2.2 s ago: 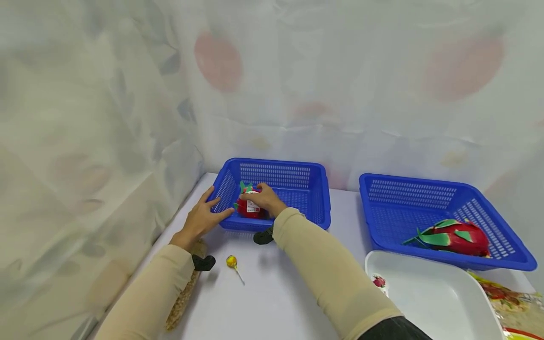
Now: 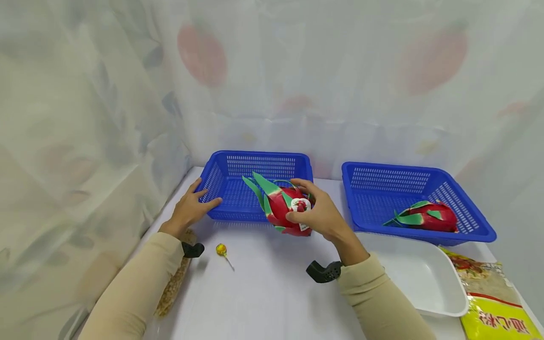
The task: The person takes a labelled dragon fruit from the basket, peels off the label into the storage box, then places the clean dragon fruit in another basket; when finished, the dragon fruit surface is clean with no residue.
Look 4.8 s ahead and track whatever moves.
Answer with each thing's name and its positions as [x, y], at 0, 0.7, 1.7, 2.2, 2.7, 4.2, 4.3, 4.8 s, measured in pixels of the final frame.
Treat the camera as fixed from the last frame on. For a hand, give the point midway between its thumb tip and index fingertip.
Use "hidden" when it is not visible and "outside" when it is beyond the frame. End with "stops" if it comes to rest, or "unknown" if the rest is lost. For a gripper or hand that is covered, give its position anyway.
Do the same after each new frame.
red dragon fruit with green leaves: [286, 210] [279, 256] [285, 267] stops
white and red fruit label sticker: [301, 210] [293, 255] [300, 261] [300, 261] [300, 261] [298, 260] stops
left hand: [205, 194] [204, 194] [203, 186] [211, 189] [235, 211] [283, 262] stops
right hand: [282, 199] [275, 248] [285, 254] [286, 253] [286, 255] [285, 256] [285, 255] [279, 254]

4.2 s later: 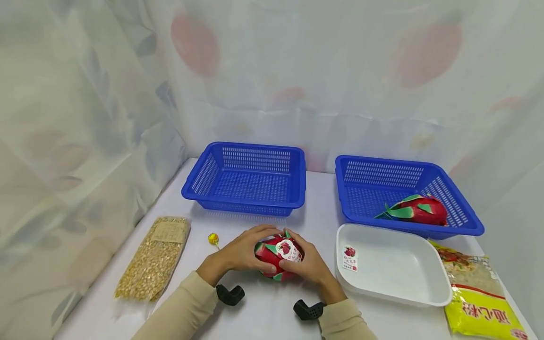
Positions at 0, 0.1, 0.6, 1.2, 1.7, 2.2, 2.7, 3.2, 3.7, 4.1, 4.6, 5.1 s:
white and red fruit label sticker: [288, 250] [288, 251] [284, 250] [285, 255] [292, 254] [322, 236] [361, 242] [373, 263] [375, 264] [375, 266] [376, 265] [376, 261]
right hand: [276, 246] [276, 246] [269, 244] [270, 246] [282, 244] [317, 223] [356, 232] [367, 249] [368, 256] [368, 259] stops

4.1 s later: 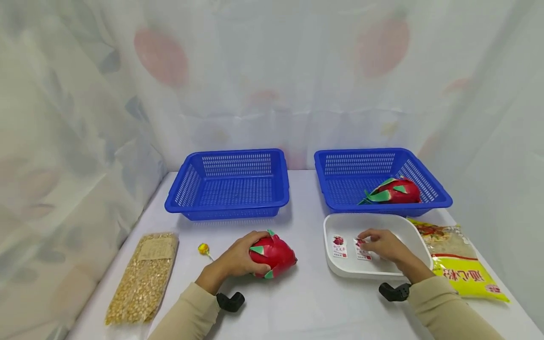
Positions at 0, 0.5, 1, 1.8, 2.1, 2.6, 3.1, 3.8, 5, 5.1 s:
red dragon fruit with green leaves: [271, 255] [272, 255] [272, 255] [271, 254] [272, 255] [271, 255] [271, 255] [270, 255] [307, 192] [313, 187]
left hand: [264, 252] [264, 252] [264, 252] [264, 254] [264, 252] [263, 255] [263, 257] [263, 258] [301, 194] [306, 187]
right hand: [355, 245] [355, 247] [356, 247] [361, 239] [365, 233] [390, 207] [415, 184] [437, 180] [430, 200] [429, 199]

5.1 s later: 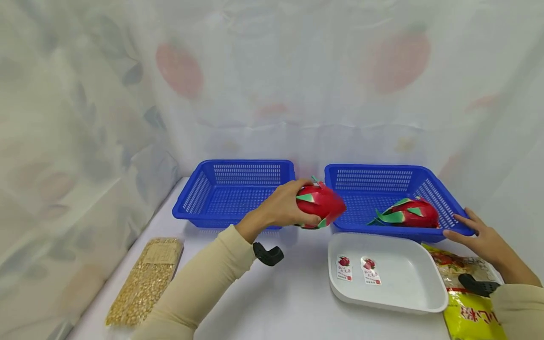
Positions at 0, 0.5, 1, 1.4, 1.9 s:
red dragon fruit with green leaves: [319, 204] [352, 176] [373, 182] [370, 191] [366, 201]
left hand: [312, 203] [345, 171] [367, 174] [361, 183] [360, 197]

